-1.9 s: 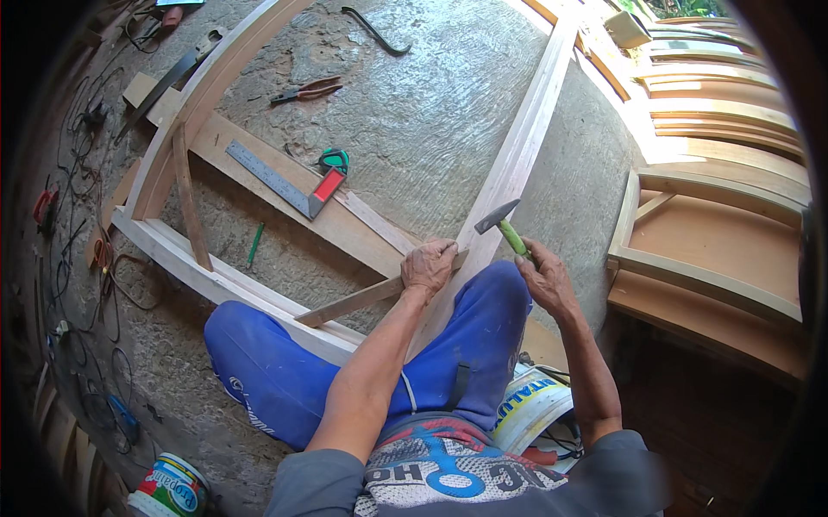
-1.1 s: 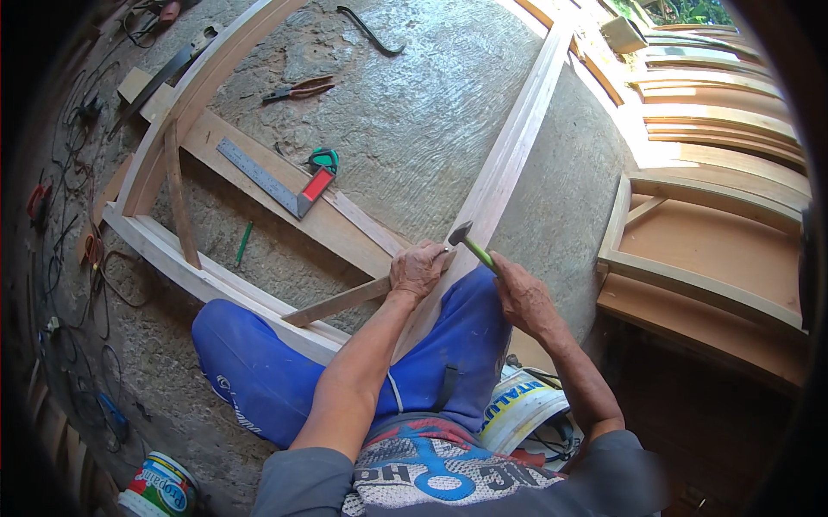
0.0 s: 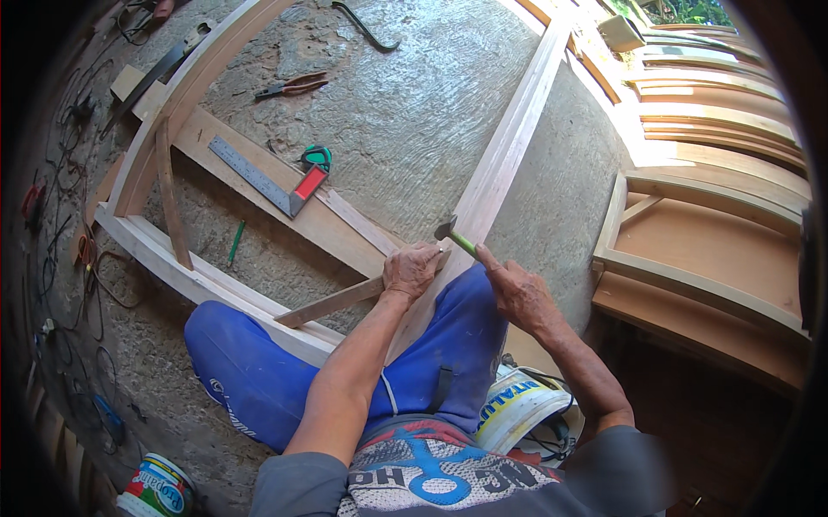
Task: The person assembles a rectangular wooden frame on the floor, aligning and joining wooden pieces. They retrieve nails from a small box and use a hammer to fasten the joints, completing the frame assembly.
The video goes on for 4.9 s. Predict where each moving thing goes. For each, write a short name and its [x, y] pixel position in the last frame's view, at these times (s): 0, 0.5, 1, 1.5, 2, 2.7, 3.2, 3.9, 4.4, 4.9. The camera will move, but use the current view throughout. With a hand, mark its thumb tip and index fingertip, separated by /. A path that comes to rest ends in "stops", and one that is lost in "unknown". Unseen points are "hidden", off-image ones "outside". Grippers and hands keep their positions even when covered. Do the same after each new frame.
hammer with green handle: [459, 240] [458, 248] [470, 237] [467, 236] [462, 247] [456, 249] [470, 217] [470, 211] [458, 252] [459, 223]
left hand: [440, 255]/[436, 253] [439, 257]/[434, 255] [440, 257]/[439, 253] [441, 257]/[435, 257] [417, 261]/[400, 269] [409, 262]/[400, 265] [405, 262]/[397, 265] [411, 259]/[396, 269] stops
right hand: [499, 282]/[480, 250] [503, 284]/[481, 252] [503, 276]/[491, 244] [505, 276]/[487, 248] [508, 279]/[488, 249] [503, 275]/[476, 250] [508, 259]/[498, 229] [515, 257]/[501, 225] [505, 265]/[488, 239] [504, 261]/[479, 234]

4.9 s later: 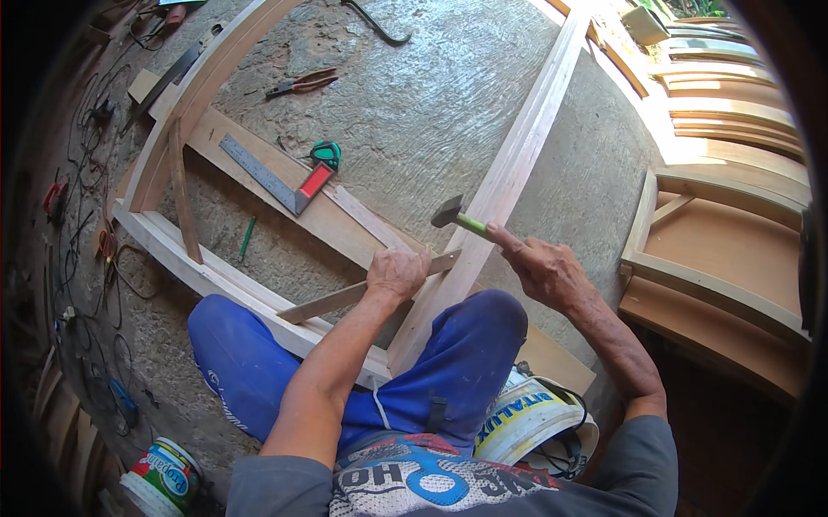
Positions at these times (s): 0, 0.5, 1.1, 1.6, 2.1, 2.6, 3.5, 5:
hammer with green handle: [466, 221] [433, 197] [329, 236] [339, 233] [325, 247] [328, 255] [332, 237] [505, 176]
small metal nail: hidden hidden [310, 285] [307, 276] [312, 291] [298, 301] [316, 284] hidden
left hand: [423, 258]/[410, 268] [388, 230]/[400, 242] [296, 262]/[302, 245] [291, 271]/[298, 268] [310, 283]/[310, 284] [298, 292]/[298, 293] [310, 286]/[309, 283] [431, 248]/[425, 249]
right hand: [515, 263]/[487, 234] [426, 247]/[428, 240] [318, 288]/[325, 277] [315, 283]/[319, 285] [315, 298]/[322, 298] [315, 300]/[321, 300] [331, 284]/[335, 288] [504, 219]/[511, 201]

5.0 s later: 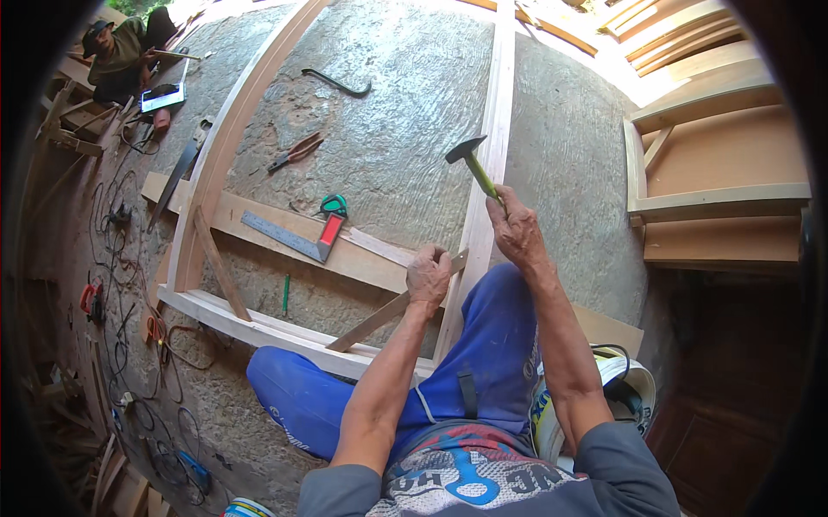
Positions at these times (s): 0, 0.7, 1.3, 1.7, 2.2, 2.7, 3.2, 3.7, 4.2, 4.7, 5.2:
hammer with green handle: [479, 172] [447, 271] [445, 273] [435, 220] [354, 237] [339, 280] [358, 296] [361, 290] [350, 308] [350, 325] [342, 333]
left hand: [445, 255]/[441, 258] [426, 289]/[425, 291] [427, 288]/[424, 290] [428, 283]/[426, 286] [364, 285]/[365, 284] [325, 315]/[325, 311] [335, 326]/[333, 322] [338, 335]/[338, 331] [339, 340]/[338, 336] stops
right hand: [490, 207]/[491, 190] [485, 274]/[459, 264] [491, 271]/[460, 266] [474, 246]/[449, 238] [377, 279]/[382, 276] [347, 309]/[352, 279] [369, 320]/[371, 302] [370, 319]/[370, 305] [371, 337]/[366, 316] [379, 366]/[369, 332] [373, 370]/[362, 335]

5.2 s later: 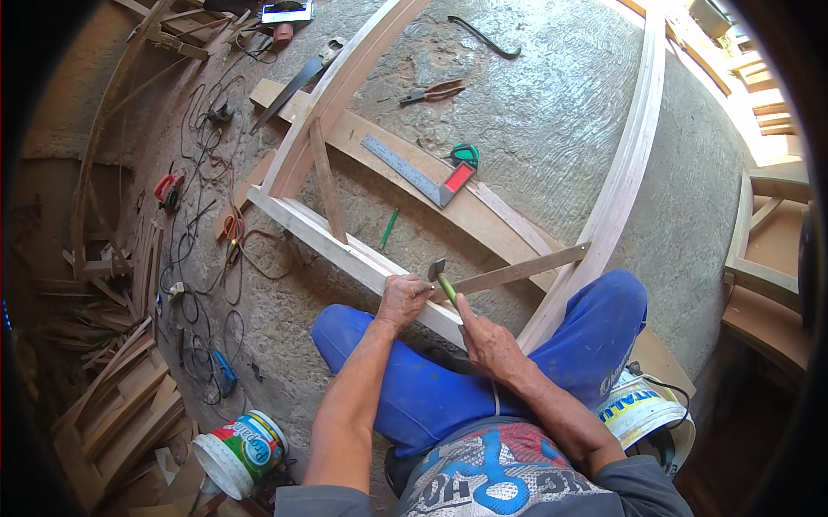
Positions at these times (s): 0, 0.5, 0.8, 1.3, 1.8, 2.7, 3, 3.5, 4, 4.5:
hammer with green handle: [445, 284] [447, 289] [455, 285] [456, 286] [452, 286] [494, 260] [495, 245] [450, 291] [475, 263] [451, 277]
left hand: [433, 290]/[431, 289] [435, 288]/[432, 288] [434, 290]/[428, 290] [437, 287]/[430, 288] [422, 318]/[420, 297] stops
right hand: [463, 332]/[465, 293] [464, 335]/[465, 297] [470, 328]/[470, 290] [472, 329]/[470, 292] [471, 332]/[469, 291] [480, 321]/[482, 279] [478, 319]/[486, 271] [472, 328]/[463, 288] [469, 326]/[472, 279] [470, 328]/[466, 286]

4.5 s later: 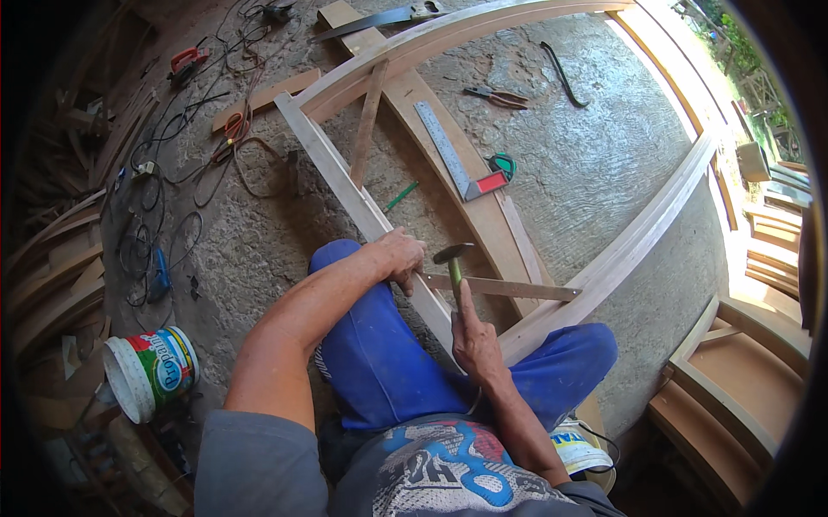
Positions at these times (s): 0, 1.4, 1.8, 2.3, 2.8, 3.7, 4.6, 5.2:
hammer with green handle: [455, 270] [406, 262] [409, 271] [419, 266] [442, 193] [389, 179] [371, 221] [371, 184]
left hand: [406, 296]/[416, 275] [352, 152]/[339, 161] [354, 160]/[341, 169] [357, 154]/[347, 161] [336, 108]/[359, 126] [356, 173]/[362, 177] [361, 186]/[366, 187] [363, 184]/[367, 183]
right hand: [455, 325]/[467, 284] [395, 286]/[408, 274] [397, 290]/[414, 283] [399, 289]/[416, 291] [412, 216]/[423, 221] [353, 183]/[353, 189] [341, 233]/[357, 234] [345, 220]/[370, 203]

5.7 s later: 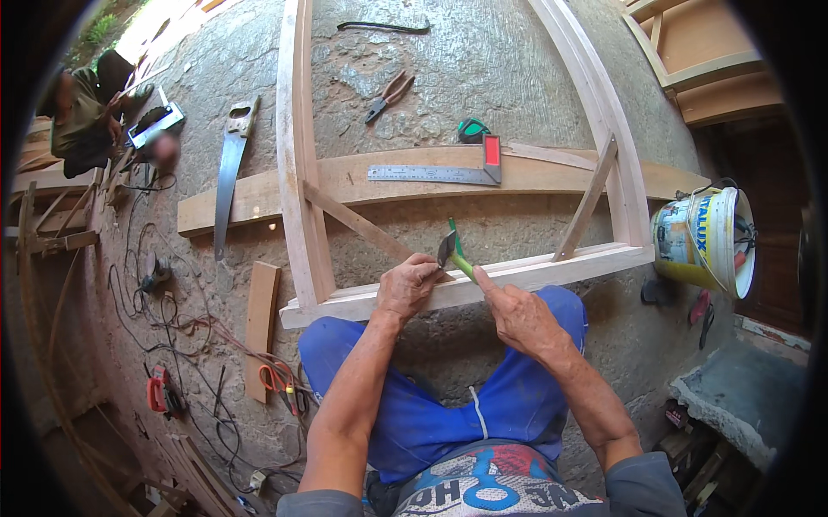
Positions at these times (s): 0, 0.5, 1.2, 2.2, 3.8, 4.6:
hammer with green handle: [459, 260] [459, 252] [481, 261] [469, 269] [459, 260] [457, 242]
left hand: [439, 272]/[438, 268] [442, 271]/[440, 267] [439, 264]/[435, 258] [418, 266]/[420, 246] [418, 270]/[422, 253] [418, 262]/[419, 248]
right hand: [498, 305]/[482, 264] [496, 297]/[482, 259] [503, 304]/[500, 265] [487, 316]/[487, 283] [505, 300]/[490, 259] [513, 297]/[498, 256]

